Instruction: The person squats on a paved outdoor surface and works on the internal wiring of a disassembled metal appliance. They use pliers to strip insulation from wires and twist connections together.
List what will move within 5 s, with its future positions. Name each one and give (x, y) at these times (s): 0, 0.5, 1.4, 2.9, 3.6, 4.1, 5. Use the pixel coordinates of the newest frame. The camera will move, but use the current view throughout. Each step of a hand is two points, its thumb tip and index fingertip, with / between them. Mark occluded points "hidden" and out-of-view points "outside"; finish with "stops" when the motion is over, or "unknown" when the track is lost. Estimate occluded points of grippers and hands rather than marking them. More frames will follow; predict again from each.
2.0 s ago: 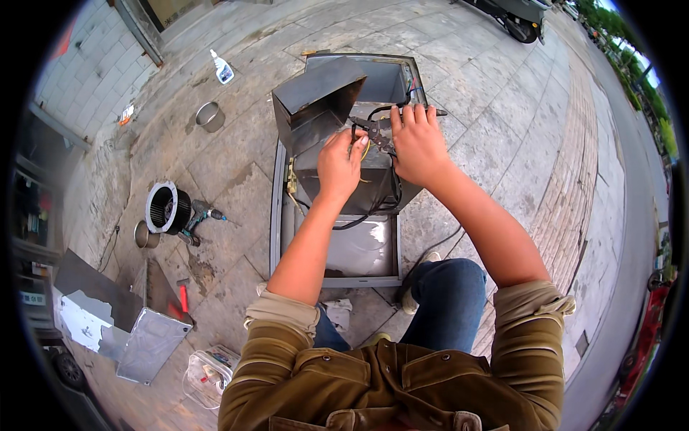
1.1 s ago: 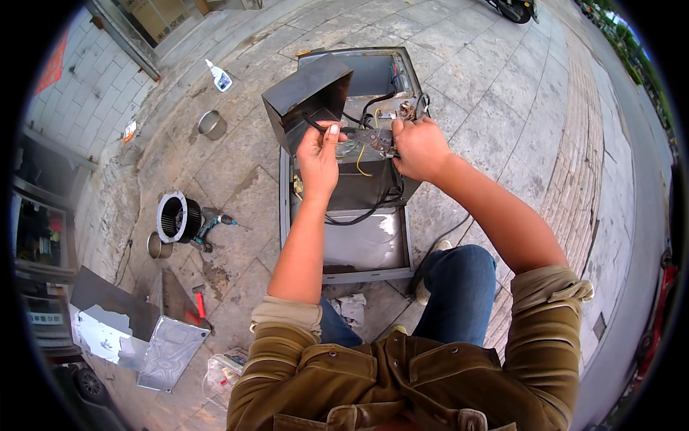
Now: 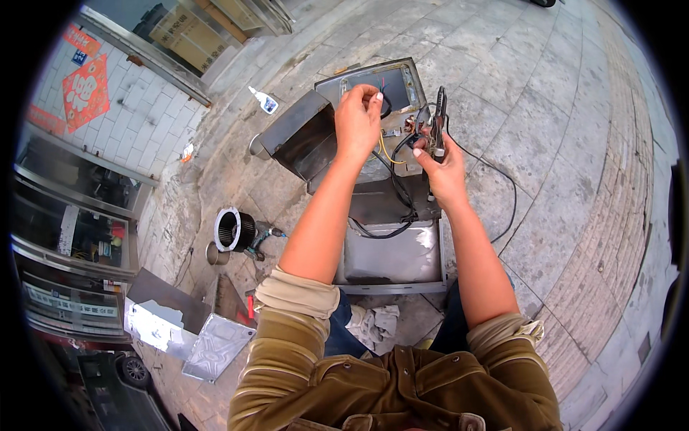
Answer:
black wire-stripping pliers: (437, 135) (434, 136) (379, 170) (399, 151) (398, 152) (397, 152) (426, 135)
black cable with red, blue and yellow wires: (385, 101) (386, 107) (373, 134) (377, 135) (374, 136) (369, 139) (376, 138)
left hand: (380, 101)/(368, 89) (387, 104)/(374, 97) (367, 150)/(384, 140) (366, 140)/(373, 138) (368, 146)/(376, 142) (363, 141)/(370, 143) (370, 140)/(373, 141)
right hand: (414, 151)/(423, 132) (415, 152)/(424, 131) (383, 188)/(382, 190) (411, 179)/(426, 138) (413, 180)/(423, 138) (404, 178)/(415, 151) (416, 161)/(441, 131)

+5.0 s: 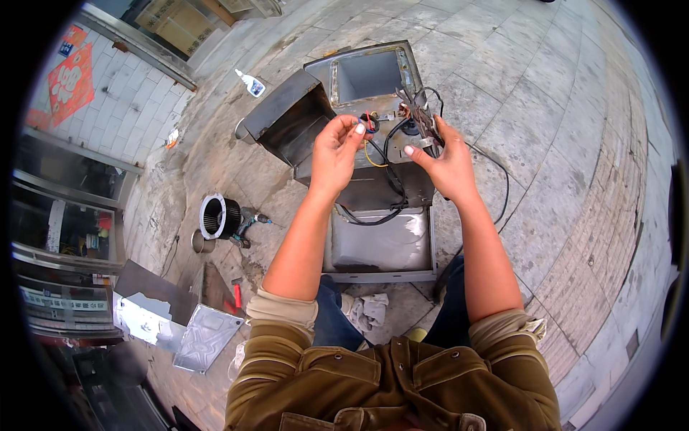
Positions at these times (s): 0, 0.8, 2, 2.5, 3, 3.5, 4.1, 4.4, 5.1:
black wire-stripping pliers: (423, 121) (394, 149) (430, 162) (466, 117) (421, 102) (415, 97) (435, 110) (437, 113) (443, 118)
black cable with red, blue and yellow wires: (369, 123) (354, 127) (367, 89) (409, 120) (391, 151) (383, 150) (387, 123) (395, 122) (376, 124)
left hand: (363, 124)/(366, 125) (355, 133)/(353, 129) (356, 43)/(358, 46) (404, 109)/(402, 103) (391, 148)/(400, 139) (382, 144)/(387, 136) (389, 133)/(379, 137) (399, 128)/(400, 132) (372, 133)/(372, 129)
right hand: (411, 148)/(439, 117) (398, 178)/(410, 144) (427, 184)/(439, 165) (443, 133)/(451, 113) (401, 125)/(405, 113) (402, 124)/(407, 113) (415, 115)/(418, 106) (415, 118)/(417, 109) (424, 118)/(425, 111)

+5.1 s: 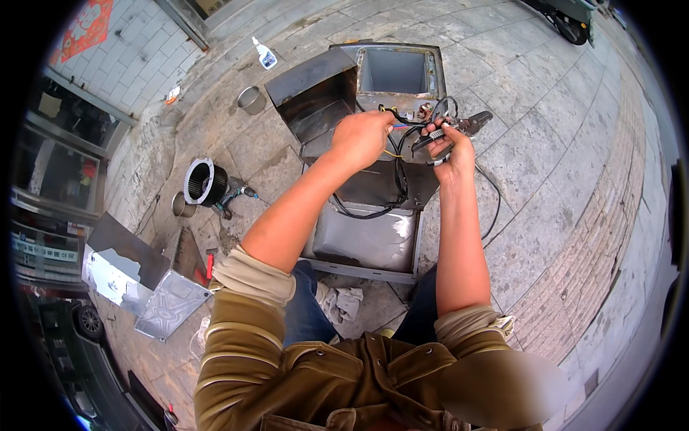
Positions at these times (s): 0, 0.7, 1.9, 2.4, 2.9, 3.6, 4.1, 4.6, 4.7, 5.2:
black wire-stripping pliers: (461, 129) (428, 134) (419, 135) (428, 127) (425, 121) (422, 133) (419, 132) (414, 135) (415, 135) (419, 146)
black cable with red, blue and yellow wires: (396, 120) (401, 98) (403, 122) (401, 110) (394, 110) (399, 117) (405, 114) (395, 121) stops
left hand: (390, 127)/(391, 124) (396, 97)/(400, 98) (398, 125)/(399, 123) (397, 111)/(403, 112) (394, 107)/(400, 112) (398, 117)/(399, 117) (405, 117)/(404, 110) (399, 120)/(399, 116) stops
right hand: (443, 125)/(445, 118) (414, 147)/(422, 147) (423, 133)/(405, 150) (412, 138)/(433, 124) (412, 135)/(428, 117) (410, 141)/(422, 151) (409, 136)/(419, 149) (401, 139)/(413, 153) (402, 140)/(414, 152) (406, 158)/(420, 164)

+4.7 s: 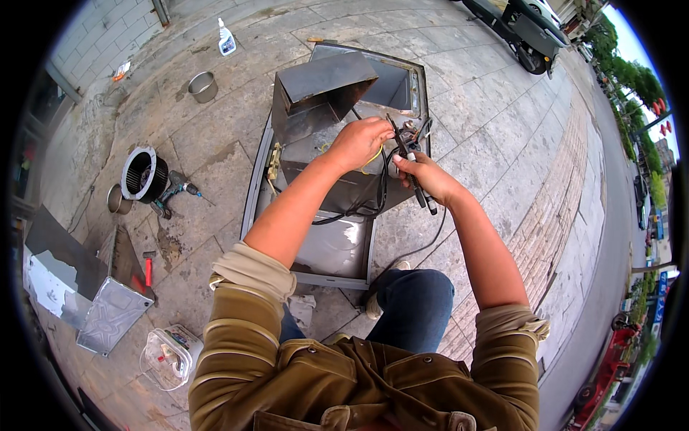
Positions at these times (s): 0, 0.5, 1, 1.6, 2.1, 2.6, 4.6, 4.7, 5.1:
black wire-stripping pliers: (405, 153) (403, 163) (475, 230) (446, 174) (415, 180) (412, 184) (425, 185) (424, 185) (415, 188)
black cable with red, blue and yellow wires: (388, 136) (390, 140) (391, 127) (391, 131) (408, 146) (406, 148) stops
left hand: (390, 135)/(390, 131) (391, 140)/(390, 136) (380, 135)/(387, 114) (356, 150)/(370, 142) (404, 151)/(407, 146) (406, 157)/(405, 151) (397, 153)/(398, 149) (397, 153)/(396, 148) (406, 159)/(402, 155)
right hand: (393, 156)/(398, 168) (392, 173)/(399, 179) (487, 219)/(473, 223) (433, 176)/(430, 164) (406, 196)/(397, 181) (404, 203)/(391, 191) (423, 193)/(408, 184) (420, 196)/(404, 186) (407, 207)/(392, 194)

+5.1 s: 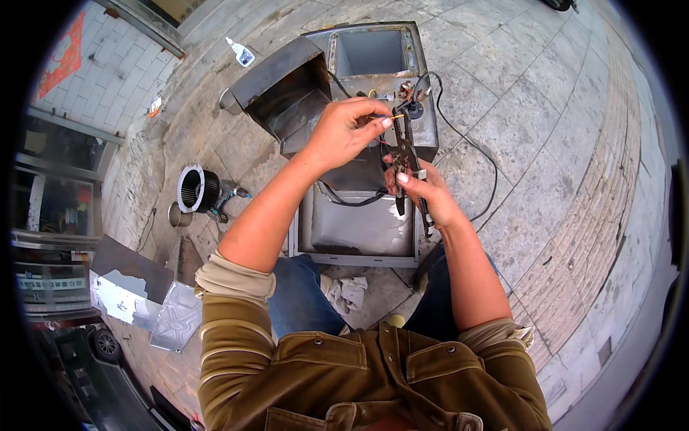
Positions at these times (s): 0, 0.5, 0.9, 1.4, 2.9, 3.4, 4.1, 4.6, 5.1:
black wire-stripping pliers: (407, 153) (405, 151) (403, 150) (428, 145) (403, 153) (402, 152) (459, 137) (443, 146) (407, 154)
black cable with red, blue and yellow wires: (388, 116) (388, 120) (383, 119) (367, 116) (383, 114) (384, 116) (367, 105) (359, 104) (376, 118)
left hand: (388, 124)/(385, 120) (386, 126)/(385, 121) (386, 126)/(383, 121) (386, 127)/(370, 122) (389, 119)/(385, 118) (392, 120)/(388, 115) (378, 115)/(353, 119) (342, 136)/(357, 126) (385, 122)/(386, 115)
right hand: (396, 176)/(387, 164) (390, 180)/(391, 169) (385, 177)/(395, 168) (404, 157)/(421, 150) (389, 175)/(388, 168) (382, 175)/(391, 169) (432, 143)/(445, 139) (429, 149)/(421, 146) (395, 167)/(387, 160)

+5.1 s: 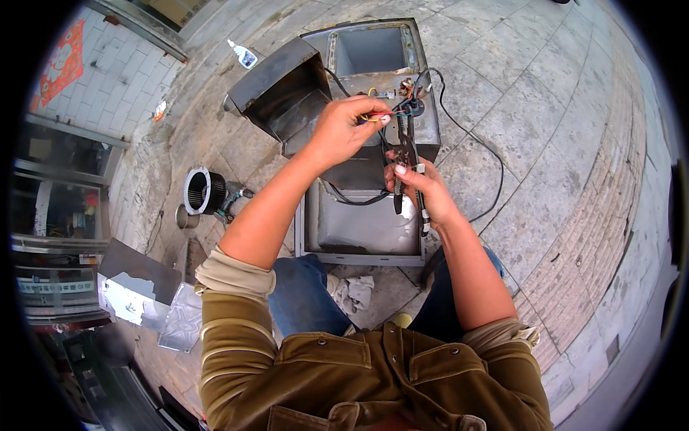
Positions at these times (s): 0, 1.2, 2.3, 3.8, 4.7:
black wire-stripping pliers: (408, 153) (403, 153) (462, 142) (387, 118) (385, 131)
black cable with red, blue and yellow wires: (376, 116) (379, 123) (377, 72) stops
black cable with thin yellow and green wires: (382, 142) (382, 142) (382, 142) (353, 110) (354, 111)
left hand: (385, 121)/(385, 113) (388, 124)/(385, 117) (323, 125)/(331, 113) (348, 99)/(356, 100) (346, 92)/(352, 98)
right hand: (396, 166)/(389, 159) (384, 174)/(392, 171) (451, 144)/(436, 136) (371, 127)/(364, 124) (367, 145)/(372, 137)

